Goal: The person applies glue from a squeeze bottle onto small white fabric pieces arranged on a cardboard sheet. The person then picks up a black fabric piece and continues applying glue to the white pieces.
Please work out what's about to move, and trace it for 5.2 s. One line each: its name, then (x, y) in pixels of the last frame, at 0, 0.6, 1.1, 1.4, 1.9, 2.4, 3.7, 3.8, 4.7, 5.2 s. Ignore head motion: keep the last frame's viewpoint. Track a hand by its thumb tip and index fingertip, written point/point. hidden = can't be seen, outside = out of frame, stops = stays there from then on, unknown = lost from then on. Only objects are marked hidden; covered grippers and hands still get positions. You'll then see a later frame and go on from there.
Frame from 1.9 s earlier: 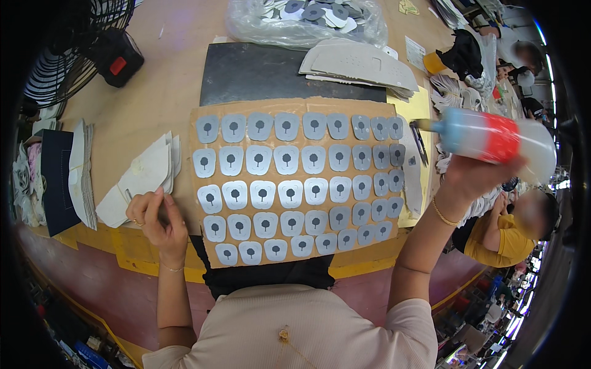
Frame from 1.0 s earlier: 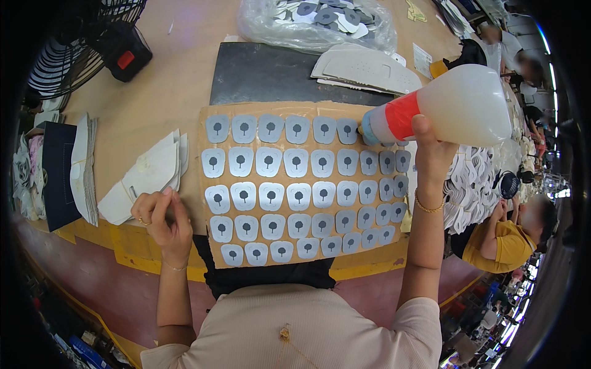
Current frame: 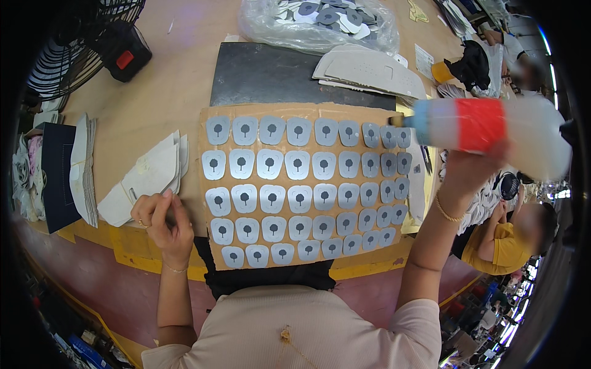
translucent glue squeeze bottle with red band and blue cap: (491, 129) (427, 100) (449, 120) (521, 110) (438, 118) (458, 122) (518, 180) (519, 197) (440, 171) (503, 183)
right hand: (503, 144)/(496, 114) (393, 103)/(414, 89) (478, 130)/(456, 97) (534, 142)/(508, 82) (418, 126)/(429, 107) (470, 130)/(456, 103) (536, 219)/(522, 147) (534, 233)/(527, 158) (413, 182)/(435, 139) (525, 196)/(497, 149)

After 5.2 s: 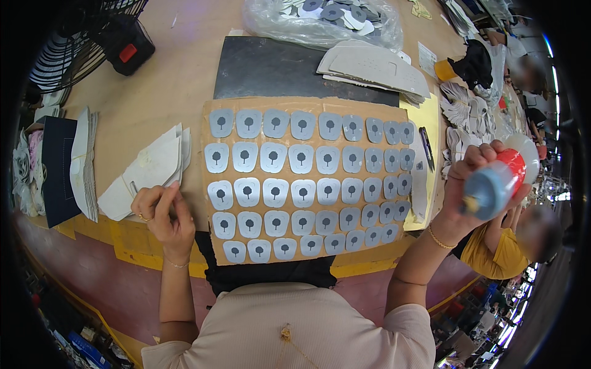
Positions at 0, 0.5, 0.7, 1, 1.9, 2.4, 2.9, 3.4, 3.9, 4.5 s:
translucent glue squeeze bottle with red band and blue cap: (502, 175) (452, 167) (442, 166) (430, 163) (436, 147) (490, 152) (431, 151) (483, 153) (515, 169) (463, 208)
right hand: (524, 188)/(496, 141) (463, 181)/(444, 144) (428, 183)/(432, 143) (398, 178)/(410, 142) (397, 155)/(416, 132) (522, 172)/(488, 123) (404, 164)/(411, 128) (516, 168)/(475, 120) (527, 194)/(518, 144) (433, 217)/(456, 172)

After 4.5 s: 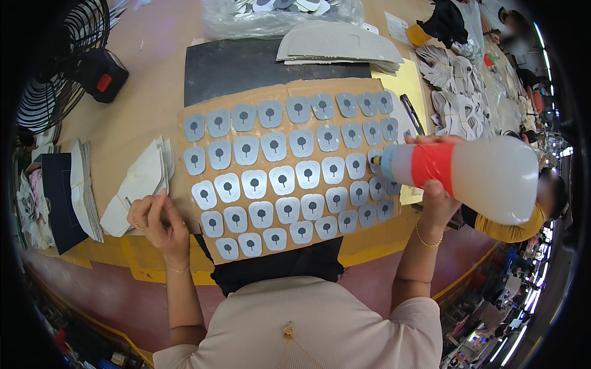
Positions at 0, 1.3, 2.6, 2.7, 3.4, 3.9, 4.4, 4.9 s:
translucent glue squeeze bottle with red band and blue cap: (458, 172) (457, 169) (467, 183) (451, 178) (528, 203) (445, 198) (455, 201) (529, 248)
right hand: (424, 185)/(445, 134) (448, 177)/(443, 141) (458, 198)/(453, 149) (435, 192)/(438, 144) (542, 232)/(535, 170) (422, 209)/(436, 163) (440, 215)/(448, 168) (524, 289)/(539, 217)

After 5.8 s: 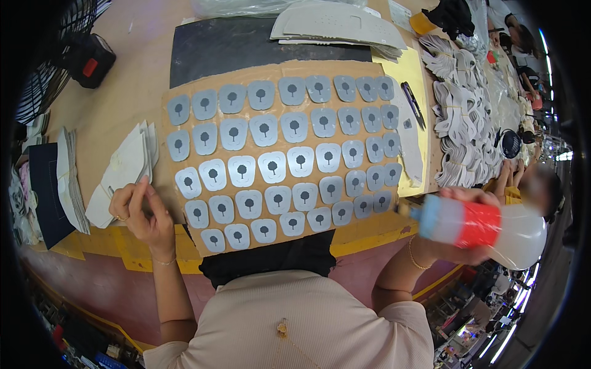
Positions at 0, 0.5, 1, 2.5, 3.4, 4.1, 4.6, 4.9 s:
translucent glue squeeze bottle with red band and blue cap: (482, 226) (444, 232) (451, 236) (429, 207) (459, 219) (481, 206) (520, 272) (467, 198)
right hand: (485, 260)/(487, 193) (419, 245)/(439, 195) (436, 259)/(455, 200) (389, 220)/(421, 165) (437, 227)/(458, 184) (479, 225)/(479, 175) (515, 303)/(538, 241) (456, 209)/(462, 162)

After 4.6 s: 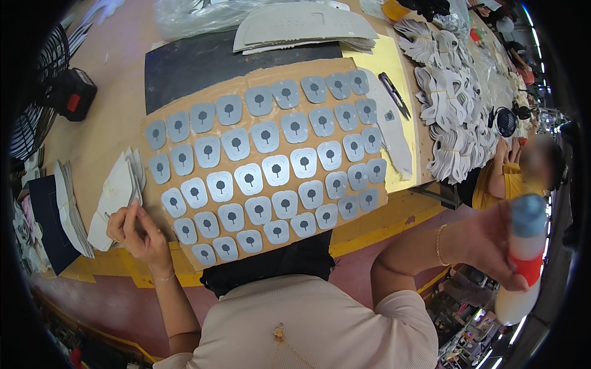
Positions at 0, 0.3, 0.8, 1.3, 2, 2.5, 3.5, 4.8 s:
translucent glue squeeze bottle with red band and blue cap: (524, 261) (456, 189) (444, 181) (454, 201) (477, 205) (438, 208) (473, 182) (458, 198)
right hand: (519, 296)/(542, 225) (443, 203)/(449, 149) (422, 189)/(437, 145) (447, 232)/(448, 167) (485, 233)/(474, 172) (410, 223)/(432, 173) (493, 186)/(476, 163) (411, 187)/(454, 166)

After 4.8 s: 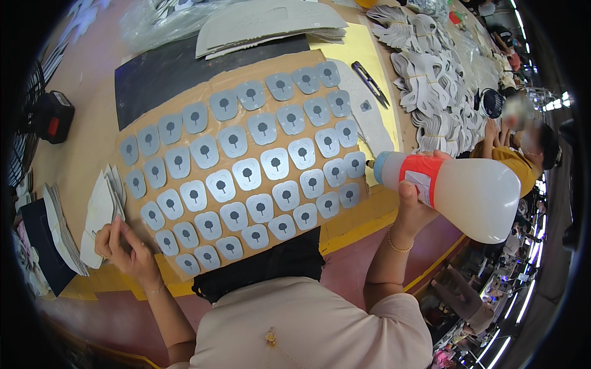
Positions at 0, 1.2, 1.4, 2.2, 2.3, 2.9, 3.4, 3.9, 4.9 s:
translucent glue squeeze bottle with red band and blue cap: (445, 187) (435, 166) (454, 177) (442, 175) (469, 185) (434, 184) (483, 207) (429, 197) (438, 204)
right hand: (393, 179)/(439, 153) (382, 167)/(425, 135) (419, 174)/(452, 138) (393, 173)/(434, 140) (446, 190)/(462, 147) (395, 189)/(428, 152) (486, 242)/(483, 176) (373, 198)/(419, 159) (395, 206)/(431, 166)

